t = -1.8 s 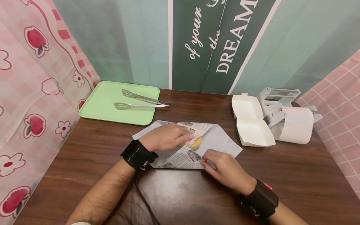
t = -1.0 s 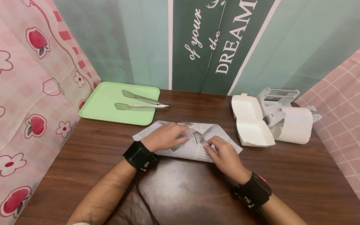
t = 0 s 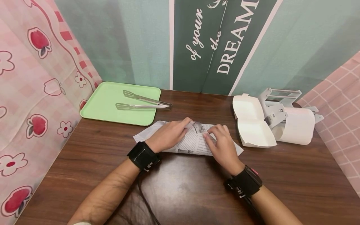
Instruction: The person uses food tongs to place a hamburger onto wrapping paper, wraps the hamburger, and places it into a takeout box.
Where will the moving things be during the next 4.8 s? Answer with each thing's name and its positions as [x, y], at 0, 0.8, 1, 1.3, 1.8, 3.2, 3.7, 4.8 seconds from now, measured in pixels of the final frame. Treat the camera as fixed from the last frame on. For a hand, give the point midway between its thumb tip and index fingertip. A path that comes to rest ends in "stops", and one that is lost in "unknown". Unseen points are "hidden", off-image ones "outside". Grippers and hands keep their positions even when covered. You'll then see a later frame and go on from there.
left hand: [193, 128] [192, 120] [192, 120] [193, 117] [193, 113] [193, 135] [183, 134] [142, 140]
right hand: [209, 136] [196, 147] [194, 147] [193, 146] [192, 146] [191, 134] stops

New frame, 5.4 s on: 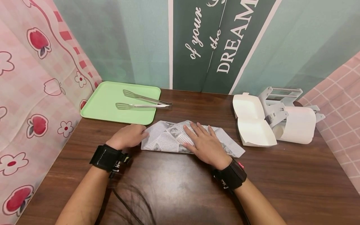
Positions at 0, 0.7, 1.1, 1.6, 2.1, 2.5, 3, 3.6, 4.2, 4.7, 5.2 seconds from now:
newsprint-patterned wrapping paper: [188, 137] [188, 137] [189, 138] [190, 137] [190, 137] [191, 137] [194, 138] [196, 137] [198, 135] stops
left hand: [146, 137] [154, 130] [163, 131] [166, 123] [165, 130] [168, 123] [184, 135] [185, 129] [196, 138] [201, 143] [198, 140]

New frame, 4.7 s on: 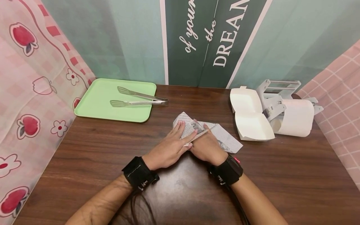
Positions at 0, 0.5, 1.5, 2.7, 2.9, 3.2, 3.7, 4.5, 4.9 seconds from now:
newsprint-patterned wrapping paper: [196, 132] [195, 132] [199, 135] [204, 136] [203, 136] [202, 136] [201, 137] [194, 136] [191, 135]
right hand: [189, 139] [191, 134] [210, 128] [224, 154] [222, 153] [221, 149] [218, 146] [203, 147] [194, 148]

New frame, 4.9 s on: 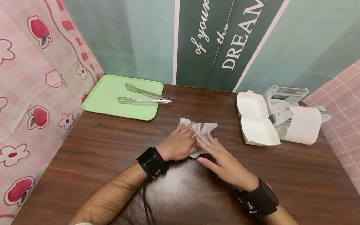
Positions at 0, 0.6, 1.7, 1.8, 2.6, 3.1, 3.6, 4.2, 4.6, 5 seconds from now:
left hand: [205, 143] [206, 139] [203, 134] [202, 133] [198, 133] [192, 133] [192, 140] [196, 148] stops
right hand: [202, 149] [220, 133] [199, 133] [199, 134] [192, 137] [191, 139] [193, 137] [199, 138] [209, 137] [243, 121]

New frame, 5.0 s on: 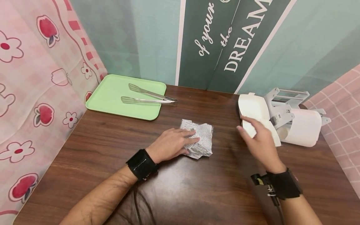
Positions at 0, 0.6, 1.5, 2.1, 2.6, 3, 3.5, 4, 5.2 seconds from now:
right hand: [246, 122] [306, 100] [309, 110] [306, 111] [302, 109] [300, 108] [301, 106] [306, 106] [315, 104]

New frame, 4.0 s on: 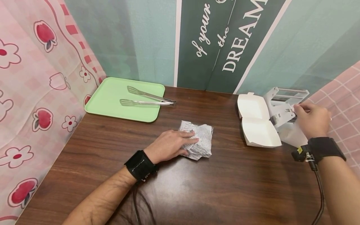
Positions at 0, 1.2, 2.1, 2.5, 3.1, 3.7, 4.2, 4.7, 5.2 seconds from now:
small dark green sticker label: hidden [301, 105] [318, 104] [324, 104] [334, 103] [341, 102] [317, 96] [288, 93] [256, 99]
right hand: [305, 104] [314, 103] [337, 100] [343, 98] [352, 96] [358, 96] [336, 90] [302, 90] [267, 103]

